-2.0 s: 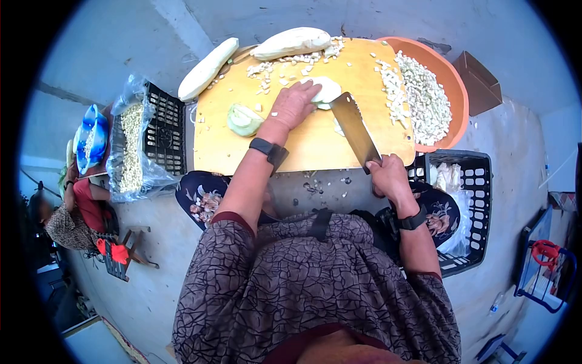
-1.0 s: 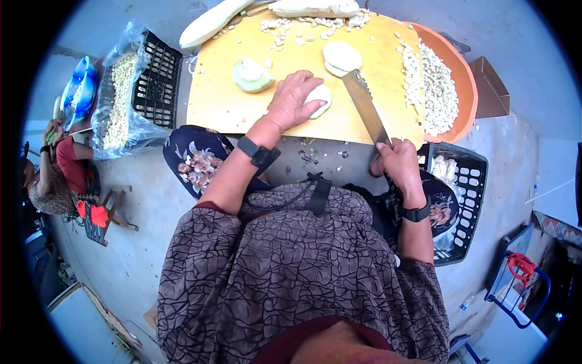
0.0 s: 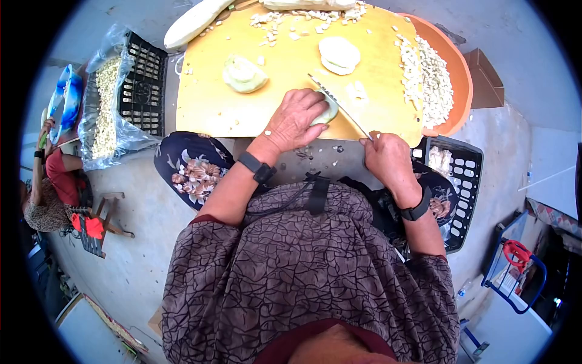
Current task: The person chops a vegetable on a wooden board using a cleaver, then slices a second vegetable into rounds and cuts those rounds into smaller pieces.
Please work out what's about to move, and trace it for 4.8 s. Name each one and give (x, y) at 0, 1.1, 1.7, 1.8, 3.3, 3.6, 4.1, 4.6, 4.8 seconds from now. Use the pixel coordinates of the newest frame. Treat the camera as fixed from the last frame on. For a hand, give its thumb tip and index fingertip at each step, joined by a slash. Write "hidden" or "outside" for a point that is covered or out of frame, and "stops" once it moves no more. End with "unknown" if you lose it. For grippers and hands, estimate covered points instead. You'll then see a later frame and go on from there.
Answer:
steel cleaver: (341, 107) (331, 103) (325, 95) (325, 100) (313, 100) (309, 100) (320, 99) (320, 106) (315, 99)
left hand: (324, 127)/(328, 105) (323, 126)/(322, 108) (318, 130)/(322, 112) (317, 129)/(321, 113) (306, 129)/(313, 118) stops
right hand: (363, 142)/(372, 148) (357, 140)/(365, 145) (348, 132)/(357, 137) (349, 137)/(359, 141) (346, 140)/(346, 140) (342, 139)/(342, 139) (344, 139)/(353, 143) (349, 144)/(355, 149) (341, 136)/(346, 141)

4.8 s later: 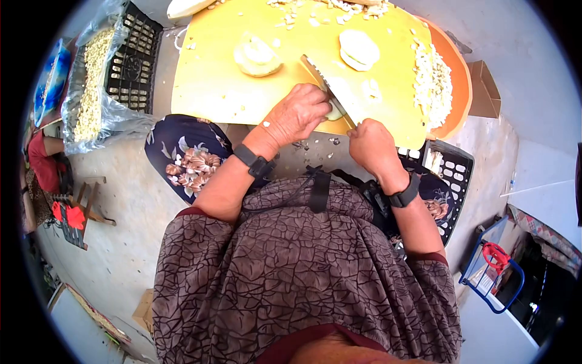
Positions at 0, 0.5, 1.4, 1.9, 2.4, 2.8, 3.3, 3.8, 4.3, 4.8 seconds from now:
steel cleaver: (328, 92) (332, 96) (333, 93) (323, 95) (326, 98) (319, 91) (347, 74) (377, 89) (386, 98) (374, 104)
pile of white vegetable sticks: hidden hidden hidden (344, 88) (344, 88) (344, 88) (348, 92) (352, 95) (355, 97) (348, 93)
left hand: (320, 120)/(326, 112) (318, 117)/(323, 112) (315, 115)/(320, 114) (317, 113)/(322, 113) (312, 112)/(317, 112) (316, 113)/(322, 111) (317, 113)/(326, 108) (347, 119)/(355, 116) (348, 96)/(360, 94) (340, 96)/(358, 87)
right hand: (352, 133)/(356, 139) (354, 140)/(361, 146) (353, 139)/(361, 145) (347, 136)/(353, 140) (350, 142)/(359, 149) (350, 135)/(352, 138) (358, 121)/(364, 130) (377, 133)/(380, 143) (381, 138)/(380, 147) (374, 141)/(376, 148)

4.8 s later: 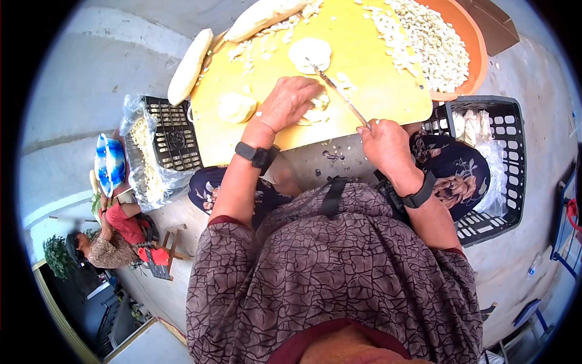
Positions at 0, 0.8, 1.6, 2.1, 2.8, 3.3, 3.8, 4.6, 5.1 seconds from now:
steel cleaver: (343, 96) (341, 91) (353, 79) (354, 79) (344, 92) (344, 92) (342, 99) (336, 99) (338, 109)
bunch of pale vegetable strips: (314, 116) (302, 120) (302, 118) (302, 118) (307, 114) (318, 108) (319, 106) (322, 106) (324, 110)
pile of white vegetable sticks: (319, 98) (307, 88) (313, 89) (289, 83) (270, 90) stops
left hand: (310, 105)/(321, 89) (294, 125)/(301, 104) (312, 100)/(319, 88) (290, 90)/(294, 78) (304, 124)/(306, 108) (320, 123)/(316, 103) (323, 122)/(321, 106) (325, 123)/(324, 113) (323, 123)/(325, 117)
right hand: (359, 131)/(369, 136) (358, 126)/(368, 134) (364, 125)/(368, 128) (365, 124)/(371, 131) (368, 128)/(381, 134) (368, 129)/(381, 135) (369, 135)/(383, 140) (361, 131)/(375, 137) (362, 142)/(376, 147)

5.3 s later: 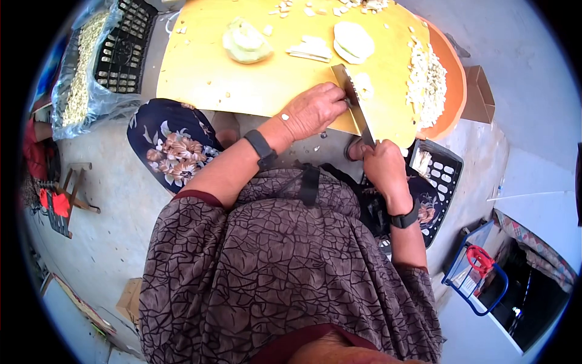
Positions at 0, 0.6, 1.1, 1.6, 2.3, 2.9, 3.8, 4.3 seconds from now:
steel cleaver: (354, 105) (353, 107) (357, 95) (343, 107) (341, 124) (381, 108) (360, 114) (352, 104)
pile of white vegetable sticks: (310, 49) (310, 49) (310, 49) (310, 49) (327, 54) (320, 49) stops
small bundle of white vegetable sticks: hidden hidden hidden hidden hidden (337, 81) (339, 92) (335, 95)
left hand: (335, 113)/(342, 109) (331, 110)/(337, 109) (331, 109)/(336, 107) (325, 108)/(330, 108) (313, 72)/(323, 60) (321, 82)/(329, 80) (326, 101)/(332, 96) (322, 101)/(331, 97)
right hand: (364, 147)/(372, 157) (363, 151)/(370, 158) (362, 138)/(367, 148) (354, 151)/(361, 158) (357, 166)/(366, 172) (387, 150)/(392, 160) (370, 159)/(376, 168) (363, 148)/(367, 156)

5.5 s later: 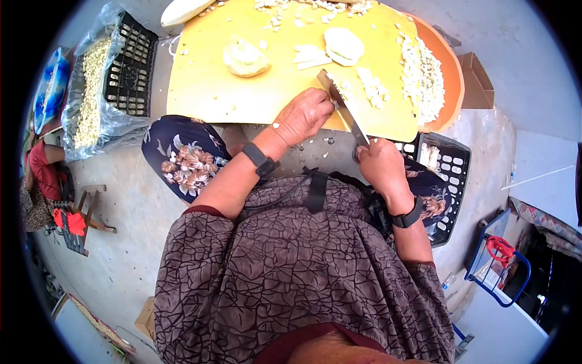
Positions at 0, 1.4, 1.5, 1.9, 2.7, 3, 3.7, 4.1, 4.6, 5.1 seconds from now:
steel cleaver: (343, 107) (341, 116) (342, 118) (364, 107) (363, 106) (361, 108) (349, 104) (341, 102) (343, 97) (336, 88)
pile of white vegetable sticks: (311, 57) (311, 57) (315, 54) (317, 53) (321, 88) (332, 96) (330, 99) (331, 98) (327, 101) (322, 103)
left hand: (326, 113)/(329, 111) (307, 76)/(315, 67) (307, 76)/(315, 64) (312, 73)/(322, 62) (313, 99)/(320, 88) (319, 106)/(327, 96) (322, 107)/(326, 101) (322, 107)/(326, 102) (316, 108)/(320, 103) (317, 110)/(320, 103)
right hand: (359, 149)/(368, 156) (359, 158)/(368, 164) (360, 158)/(369, 164) (371, 149)/(378, 159) (372, 146)/(380, 157) (372, 148)/(381, 159) (364, 146)/(373, 155) (356, 143)/(365, 152) (357, 138)/(367, 149) (349, 128)/(356, 138)

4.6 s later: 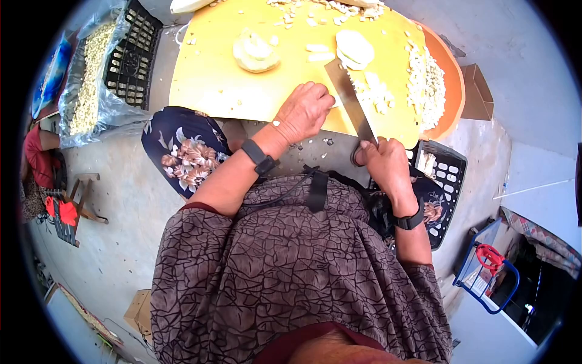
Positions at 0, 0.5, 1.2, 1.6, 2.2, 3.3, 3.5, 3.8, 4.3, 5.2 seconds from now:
steel cleaver: (351, 101) (345, 91) (335, 91) (332, 99) (353, 91) (360, 119) (374, 111) (376, 112) (374, 111) (353, 100)
pair of white vegetable sticks: (320, 53) (320, 53) (320, 53) (320, 53) (320, 53) (325, 53) (325, 53) (326, 56) (333, 95) (333, 94)
left hand: (323, 110)/(328, 105) (324, 111)/(328, 105) (319, 111)/(320, 106) (323, 113)/(321, 108) (321, 113)/(323, 106) (309, 61)/(320, 52) (310, 62)/(318, 53) (317, 63)/(323, 54) (327, 102)/(331, 92) (326, 102)/(328, 96)
right hand: (363, 143)/(371, 153) (354, 132)/(360, 142) (348, 132)/(354, 142) (347, 140)/(355, 150) (355, 129)/(358, 147) (364, 154)/(364, 164) (374, 145)/(373, 156) (375, 146)/(374, 157) (375, 148)/(373, 161) (367, 144)/(373, 154)

